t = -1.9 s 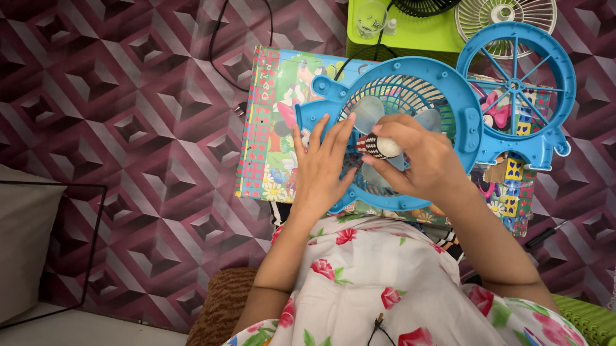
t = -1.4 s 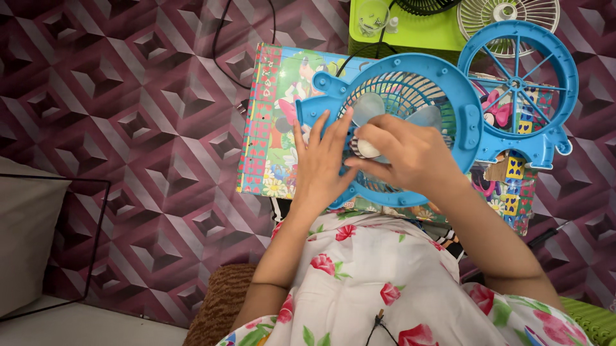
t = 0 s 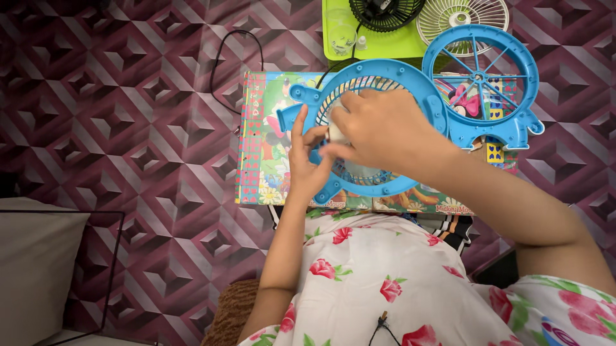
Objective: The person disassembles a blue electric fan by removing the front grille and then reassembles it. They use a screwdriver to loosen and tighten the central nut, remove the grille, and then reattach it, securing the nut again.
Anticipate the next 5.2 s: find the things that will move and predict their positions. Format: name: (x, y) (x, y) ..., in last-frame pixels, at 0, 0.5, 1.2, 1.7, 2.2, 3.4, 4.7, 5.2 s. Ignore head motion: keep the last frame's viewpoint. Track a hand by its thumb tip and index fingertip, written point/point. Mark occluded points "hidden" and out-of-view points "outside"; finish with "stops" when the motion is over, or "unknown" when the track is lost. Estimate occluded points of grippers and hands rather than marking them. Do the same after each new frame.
red and white striped screwdriver: (336, 133) hidden hidden hidden hidden hidden hidden (443, 103)
left hand: (336, 146)/(303, 106) (341, 152)/(307, 106) (341, 153)/(297, 101) (344, 157)/(295, 103) (342, 155)/(295, 103) (338, 158)/(308, 107) (325, 159)/(296, 107) (329, 158)/(306, 108)
right hand: (328, 151)/(339, 125) (319, 153)/(338, 131) (320, 159)/(329, 135) (324, 155)/(320, 131) (343, 152)/(319, 128) (359, 166)/(332, 143) (338, 158)/(331, 144) (476, 102)/(482, 81)

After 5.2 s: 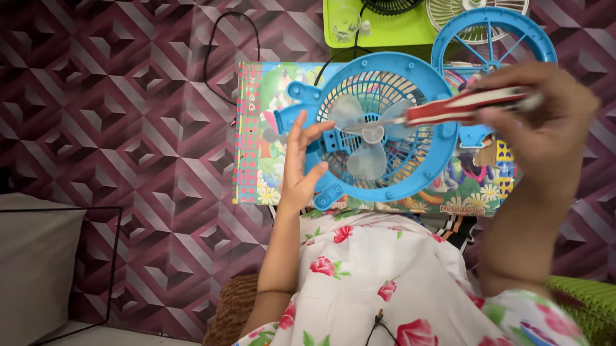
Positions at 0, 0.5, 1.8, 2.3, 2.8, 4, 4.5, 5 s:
red and white striped screwdriver: (448, 110) (498, 94) (458, 89) (457, 86) (460, 86) (472, 130) (471, 132) (454, 125)
blue fan body with translucent blades: (377, 130) (379, 129) (383, 109) stops
small metal screw: hidden hidden hidden hidden hidden (367, 127) (364, 133) (362, 139)
left hand: (329, 165)/(304, 113) (340, 159)/(338, 115) (338, 23)/(352, 4) (341, 29)/(349, 17) outside (362, 131)/(348, 99) (361, 140)/(350, 112) (358, 143)/(351, 120)
right hand: (483, 109)/(489, 87) (515, 107)/(502, 94) (483, 97)/(478, 83) (482, 94)/(477, 82) (485, 98)/(481, 84) (512, 145)/(535, 124) (509, 146)/(531, 126) (500, 127)/(509, 104)

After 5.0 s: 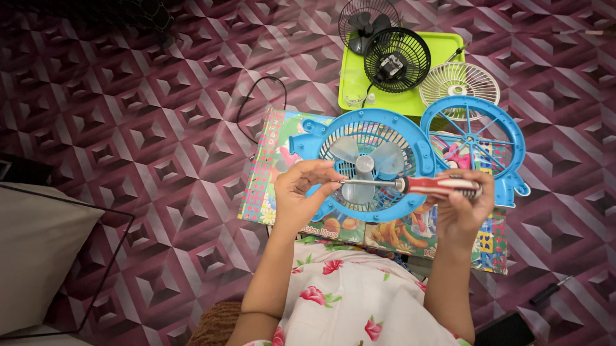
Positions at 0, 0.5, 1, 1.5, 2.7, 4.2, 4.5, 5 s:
red and white striped screwdriver: (422, 185) (414, 183) (386, 174) (358, 172) (346, 164) (336, 147) (339, 152) (335, 158)
small metal screw: (340, 182) (333, 182) (334, 169) hidden hidden hidden hidden hidden
left hand: (337, 185)/(332, 164) (343, 193)/(318, 146) (337, 205)/(306, 160) (340, 208)/(312, 168) (340, 206)/(314, 168) (340, 166)/(311, 121) (350, 174)/(311, 122) (341, 169)/(316, 122)
right hand: (457, 193)/(467, 175) (452, 181)/(455, 169) (394, 185)/(422, 164) (359, 184)/(364, 162) (345, 175)/(344, 153) (349, 162)/(330, 146) (341, 163)/(345, 145) (347, 167)/(327, 151)

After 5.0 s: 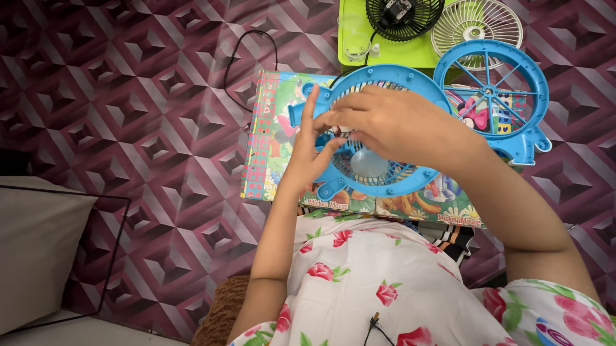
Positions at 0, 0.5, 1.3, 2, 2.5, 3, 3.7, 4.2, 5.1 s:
left hand: (346, 140)/(314, 87) (356, 137)/(320, 85) (359, 136)/(314, 86) (361, 139)/(312, 87) (347, 138)/(326, 90) (357, 141)/(322, 89) (354, 141)/(319, 98) (360, 147)/(316, 96) (353, 142)/(317, 101)
right hand: (356, 139)/(332, 122) (325, 128)/(359, 114) (319, 130)/(354, 112) (328, 121)/(342, 108) (343, 139)/(329, 120) (326, 123)/(357, 115) (326, 126)/(353, 118) (341, 144)/(335, 119) (333, 136)/(334, 107)

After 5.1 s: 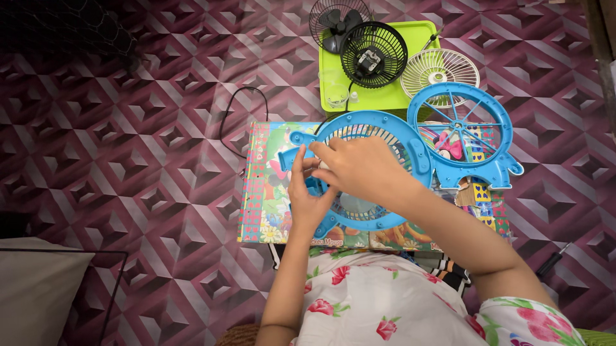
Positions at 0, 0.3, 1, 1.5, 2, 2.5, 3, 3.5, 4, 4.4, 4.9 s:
red and white striped screwdriver: (324, 165) (325, 170) (322, 164) (320, 161) (320, 162) (319, 164) (321, 169) (320, 164) (320, 159) (331, 161) (426, 155)
left hand: (338, 180)/(302, 146) (327, 177)/(306, 145) (332, 179)/(305, 141) (339, 182)/(301, 140) (328, 184)/(303, 140) (337, 179)/(299, 139) (335, 185)/(302, 141) (331, 180)/(288, 144) (325, 176)/(291, 141) (316, 192)/(290, 148) (325, 212)/(311, 184)
right hand: (317, 176)/(316, 151) (328, 183)/(316, 157) (305, 170)/(311, 144) (318, 175)/(324, 155) (327, 187)/(309, 169) (314, 175)/(332, 159) (325, 180)/(310, 162) (325, 183)/(310, 167) (311, 176)/(326, 150) (322, 180)/(321, 153) (458, 146)/(471, 132)

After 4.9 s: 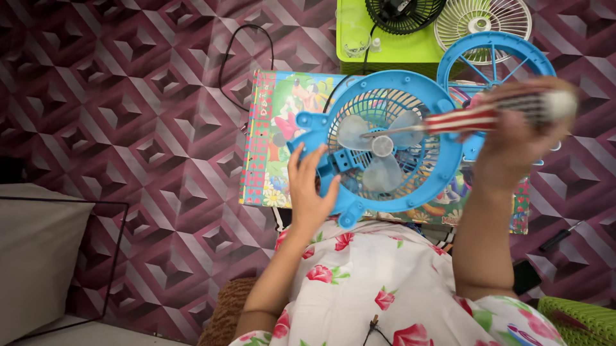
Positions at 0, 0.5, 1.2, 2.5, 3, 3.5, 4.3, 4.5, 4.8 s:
red and white striped screwdriver: (462, 120) (491, 157) (472, 179) (490, 160) (460, 161) (458, 151) (549, 161) (586, 175) outside
blue fan body with translucent blades: (385, 143) (385, 148) (382, 142) (396, 127) (390, 131) stops
blue spoked front grille: (495, 86) (495, 86) (495, 86) (495, 86) (495, 86) (495, 86) (495, 86) (495, 86) (478, 93)
left hand: (336, 178)/(322, 148) (345, 198)/(331, 178) (319, 179)/(266, 156) (369, 161)/(353, 114) (385, 158)/(384, 87) (389, 166)/(397, 94) (431, 143)/(422, 69) (492, 169)/(520, 115) (500, 142)/(515, 124)
right hand: (505, 112)/(525, 94) (541, 166)/(518, 157) (524, 173)/(495, 163) (536, 157)/(512, 146) (523, 159)/(504, 143) (521, 150)/(503, 133) (589, 169)/(569, 156) outside/(604, 181) outside

